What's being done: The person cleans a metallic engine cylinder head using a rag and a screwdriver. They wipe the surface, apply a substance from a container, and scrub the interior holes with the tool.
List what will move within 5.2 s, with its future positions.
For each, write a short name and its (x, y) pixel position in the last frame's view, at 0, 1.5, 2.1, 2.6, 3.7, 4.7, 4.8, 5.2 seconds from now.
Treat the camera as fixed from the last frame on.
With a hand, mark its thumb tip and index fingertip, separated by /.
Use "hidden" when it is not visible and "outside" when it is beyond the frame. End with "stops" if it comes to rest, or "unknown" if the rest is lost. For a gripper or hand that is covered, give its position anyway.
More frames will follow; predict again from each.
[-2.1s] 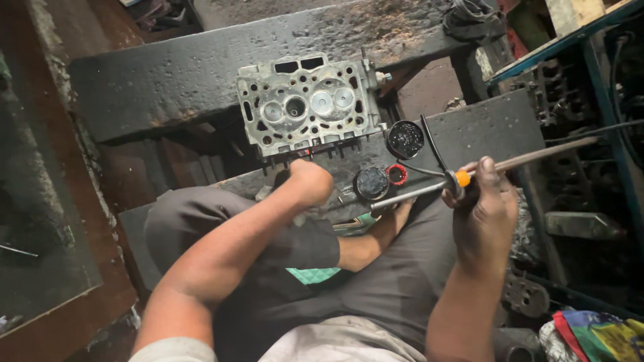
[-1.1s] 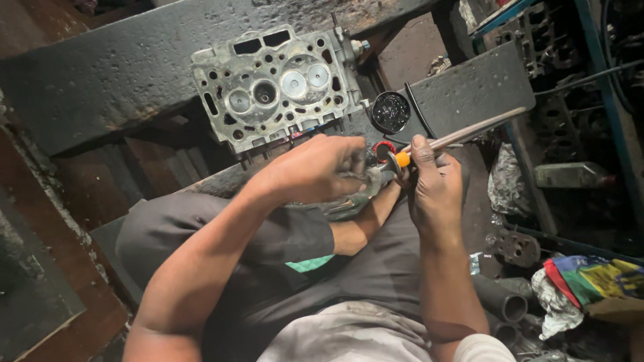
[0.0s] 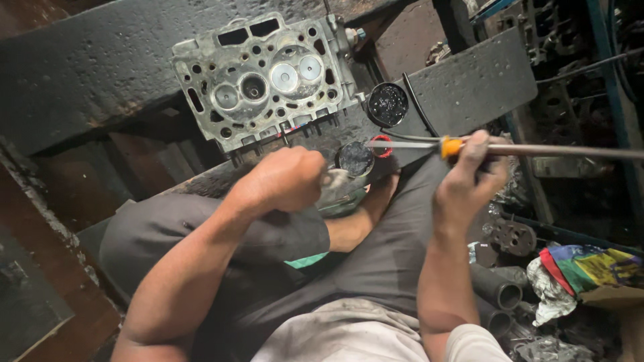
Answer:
valve lapping stick with orange suction cup and valve: (493, 150) (476, 148) (464, 101) (324, 61) (272, 51) (231, 61) (220, 61) (240, 55)
dirty grey rag: (338, 191) (321, 193) (272, 173) (269, 168) (271, 170) (275, 168) (274, 170) (253, 177)
left hand: (315, 181)/(315, 180) (308, 173)/(305, 172) (323, 187)/(320, 188) (326, 179)/(322, 185) (324, 184)/(326, 186) (333, 184)/(330, 181) (332, 182)/(331, 180) (321, 218)/(314, 197)
right hand: (479, 134)/(466, 142) (466, 136)/(450, 145) (478, 87)/(449, 100) (271, 54)/(284, 53) (238, 70)/(228, 57) (230, 57)/(227, 44) (244, 58)/(239, 55) (239, 44)/(237, 35)

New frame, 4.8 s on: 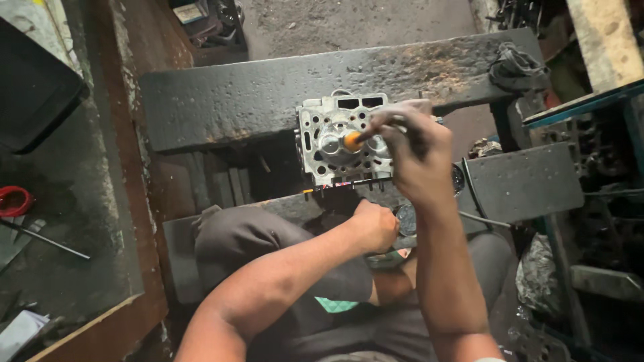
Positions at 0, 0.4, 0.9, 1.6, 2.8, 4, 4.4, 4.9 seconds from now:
valve lapping stick with orange suction cup and valve: (372, 131) (375, 127) (378, 134) (363, 126) (350, 136) (371, 129) (379, 123) (371, 124)
dirty grey rag: (337, 216) (330, 218) (347, 238) stops
left hand: (389, 239)/(386, 236) (386, 269)/(378, 248) (176, 41)/(206, 38) (239, 33)/(258, 37) (382, 113)/(368, 52) (348, 111)/(340, 59) (394, 167)/(370, 95) (341, 69)/(330, 26)
right hand: (394, 133)/(385, 129) (378, 120)/(377, 113) (385, 125)/(375, 124) (381, 63)/(383, 109) (364, 135)/(349, 108) (392, 97)/(383, 73) (433, 47)/(431, 21) (406, 87)/(387, 60)

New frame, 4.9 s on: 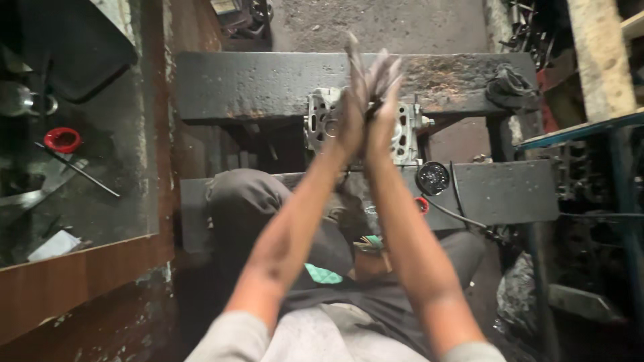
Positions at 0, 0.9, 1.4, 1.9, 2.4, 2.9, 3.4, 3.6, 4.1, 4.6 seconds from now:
valve lapping stick with orange suction cup and valve: (369, 111) (373, 123) (387, 119) (362, 112) (363, 117) (359, 115) (358, 113) (352, 110) (361, 112) (360, 111)
left hand: (349, 56)/(346, 23) (382, 158)/(374, 123) (308, 32)/(314, 29) (382, 111)/(391, 92) (381, 110)/(379, 99) (382, 110)/(375, 99) (379, 107)/(369, 97) (378, 109)/(373, 98) (382, 112)/(379, 98) (383, 115)/(368, 101)
right hand: (403, 82)/(391, 60) (444, 44)/(418, 30) (449, 58)/(431, 93) (449, 157)/(444, 141) (374, 232)/(394, 215) (374, 233)/(389, 217) (374, 233)/(392, 209) (363, 212)/(378, 163) (347, 183)/(359, 133) (354, 182)/(372, 133)

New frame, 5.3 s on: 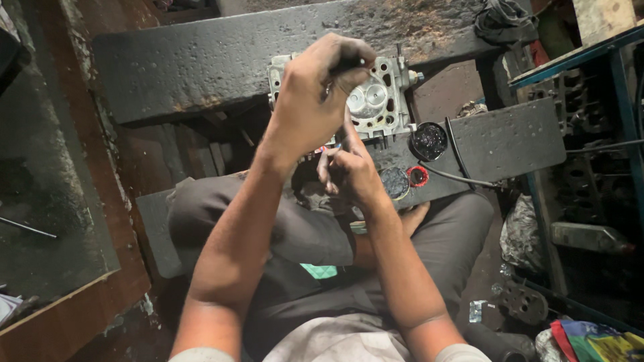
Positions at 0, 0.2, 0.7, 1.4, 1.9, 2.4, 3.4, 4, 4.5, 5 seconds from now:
valve lapping stick with orange suction cup and valve: (344, 76) (347, 78) (344, 78) (352, 87) (350, 89) (350, 90) (340, 72) stops
dirty grey rag: (318, 198) (318, 198) (318, 198) (318, 198) (318, 198) (318, 198) (318, 198) (318, 198) (318, 198) (316, 185)
left hand: (370, 76)/(363, 57) (372, 75)/(357, 55) (374, 75)/(356, 58) (362, 82)/(363, 64) (366, 80)/(355, 66) (369, 78)/(359, 66) (376, 67)/(357, 47) (375, 73)/(355, 57) (366, 69)/(358, 52) (344, 68)/(359, 54)
right hand: (333, 158)/(341, 105) (332, 155)/(328, 104) (372, 166)/(393, 97) (425, 211)/(422, 174) (423, 209)/(417, 175) (423, 209)/(418, 174) (347, 127)/(338, 112) (342, 145)/(360, 107) (330, 141)/(344, 108) (325, 216)/(321, 193)

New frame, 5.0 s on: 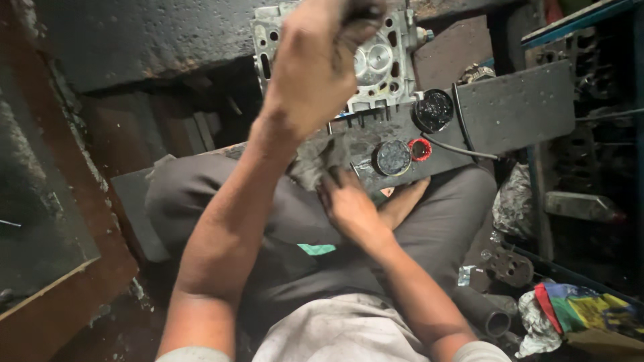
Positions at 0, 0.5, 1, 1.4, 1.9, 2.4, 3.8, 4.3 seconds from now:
valve lapping stick with orange suction cup and valve: (347, 35) (360, 41) (350, 88) (371, 70) (359, 79) (370, 59) (342, 60) (335, 67)
dirty grey rag: (317, 163) (306, 166) (322, 191) stops
left hand: (355, 27)/(376, 7) (396, 40)/(375, 12) (391, 81)/outside (418, 140)/(394, 54) (407, 128)/(375, 62) (361, 43)/outside outside outside
right hand: (326, 196)/(322, 172) (309, 184)/(317, 179) outside (402, 2)/outside outside outside (364, 56)/(349, 29) (360, 53)/(330, 31)

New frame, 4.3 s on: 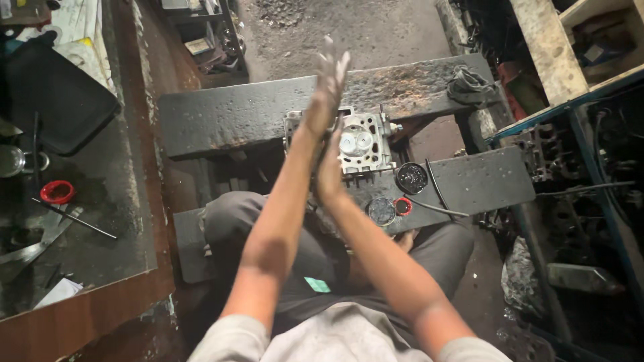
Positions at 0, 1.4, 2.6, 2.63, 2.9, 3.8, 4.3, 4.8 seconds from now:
valve lapping stick with orange suction cup and valve: (330, 133) (346, 132) (341, 133) (346, 131) (360, 128) (353, 132) (351, 122) (345, 122)
left hand: (319, 65)/(323, 39) (333, 80)/(347, 53) (270, 56)/(267, 49) (270, 57)/(270, 52) (265, 60)/(271, 61) (274, 61)/(282, 63) stops
right hand: (347, 125)/(331, 113) (361, 104)/(343, 90) (348, 126)/(345, 117) (355, 123)/(352, 115) (370, 128)/(363, 126) (342, 135)/(361, 129) (370, 116)/(367, 107) (352, 127)/(349, 108)

